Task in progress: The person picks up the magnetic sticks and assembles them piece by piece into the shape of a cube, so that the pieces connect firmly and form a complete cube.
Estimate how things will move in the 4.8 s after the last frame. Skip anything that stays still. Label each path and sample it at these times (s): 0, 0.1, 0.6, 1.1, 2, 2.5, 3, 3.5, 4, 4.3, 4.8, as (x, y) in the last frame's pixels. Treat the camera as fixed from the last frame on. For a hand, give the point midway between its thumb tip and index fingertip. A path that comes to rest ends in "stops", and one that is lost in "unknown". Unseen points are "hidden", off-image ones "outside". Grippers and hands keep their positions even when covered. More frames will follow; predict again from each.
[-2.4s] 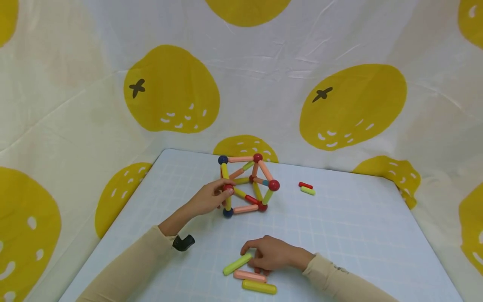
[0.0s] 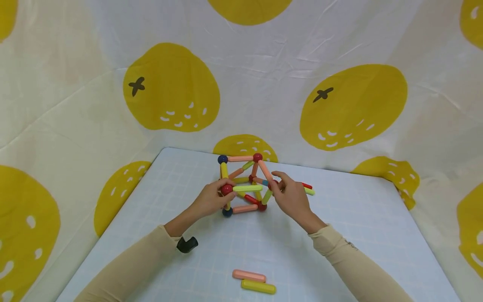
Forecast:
short lime green magnetic stick: (309, 191) (309, 191) (309, 191) (309, 191) (306, 190) (306, 191) (296, 196) (274, 202) (249, 209) (243, 210) (241, 209)
left hand: (235, 192) (235, 192) (235, 190) (234, 187) (230, 181) (224, 200) (227, 205) (229, 207) (231, 207) stops
right hand: (269, 179) (274, 178) (267, 181) (266, 180) (308, 189) (310, 194) (298, 199) (276, 207) (248, 214) (244, 215) (241, 216)

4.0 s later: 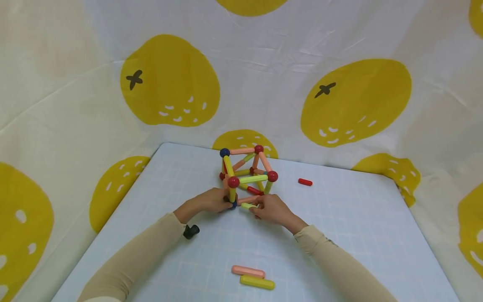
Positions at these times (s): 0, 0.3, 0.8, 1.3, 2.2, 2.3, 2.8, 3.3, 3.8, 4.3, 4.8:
long pink magnetic stick: (248, 272) (248, 272) (248, 272) (248, 272) (248, 272) (248, 272) (248, 272) (246, 267) (247, 242) (264, 207) (262, 205)
right hand: (248, 211) (244, 212) (241, 213) (241, 212) (247, 215) (249, 220) (257, 273) (253, 272) (254, 244) (272, 214) (268, 210)

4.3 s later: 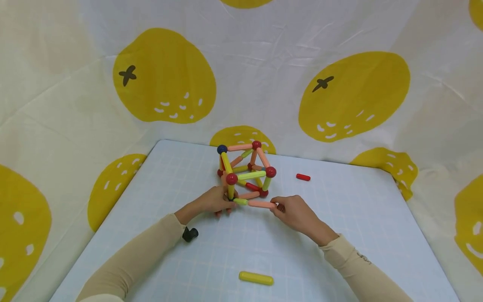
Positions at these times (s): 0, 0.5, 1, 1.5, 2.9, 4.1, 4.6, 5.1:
short lime green magnetic stick: (241, 201) (241, 201) (241, 201) (241, 201) (237, 196) (217, 194) stops
long pink magnetic stick: (262, 204) (260, 202) (261, 197) (258, 193) (251, 187) (233, 186) stops
left hand: (236, 205) (236, 204) (236, 202) (235, 203) (233, 201) (230, 191) (225, 197) (216, 172)
right hand: (270, 211) (266, 207) (266, 201) (264, 194) (255, 187) (265, 196) (312, 184) (306, 179)

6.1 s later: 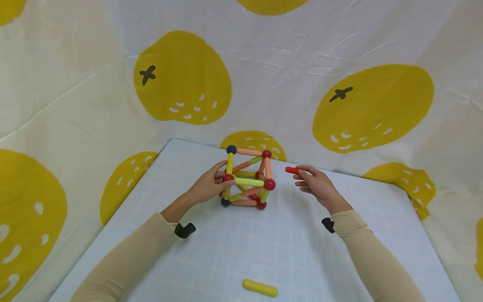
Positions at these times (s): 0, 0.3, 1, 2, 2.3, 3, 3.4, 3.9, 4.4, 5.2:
magnetic stick cube frame: (248, 178) (248, 181) (247, 188) (248, 188) (248, 187) (251, 185) stops
short red magnetic stick: (293, 170) (285, 168) (250, 172) (237, 178) (239, 177) (243, 175) stops
long yellow magnetic stick: (260, 288) (260, 288) (260, 288) (260, 288) (260, 288) (260, 288) (260, 288) (260, 288) (259, 286) (276, 196)
left hand: (230, 172) (230, 176) (234, 184) (237, 186) (237, 186) stops
right hand: (298, 171) (291, 168) (254, 169) (238, 177) (247, 178) (283, 217) (282, 264) (272, 294) (267, 290) (284, 198)

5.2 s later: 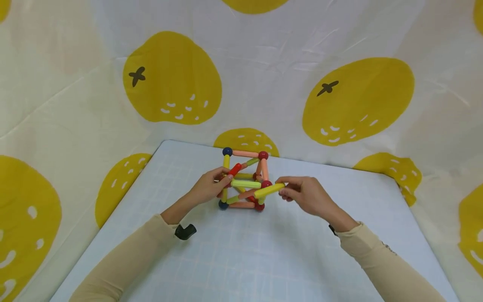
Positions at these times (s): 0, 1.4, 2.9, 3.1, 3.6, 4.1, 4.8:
long yellow magnetic stick: (269, 190) (252, 156) (251, 161) stops
left hand: (232, 179) (232, 177) (227, 168) stops
right hand: (277, 192) (260, 151) (256, 159) (256, 160) (256, 162) stops

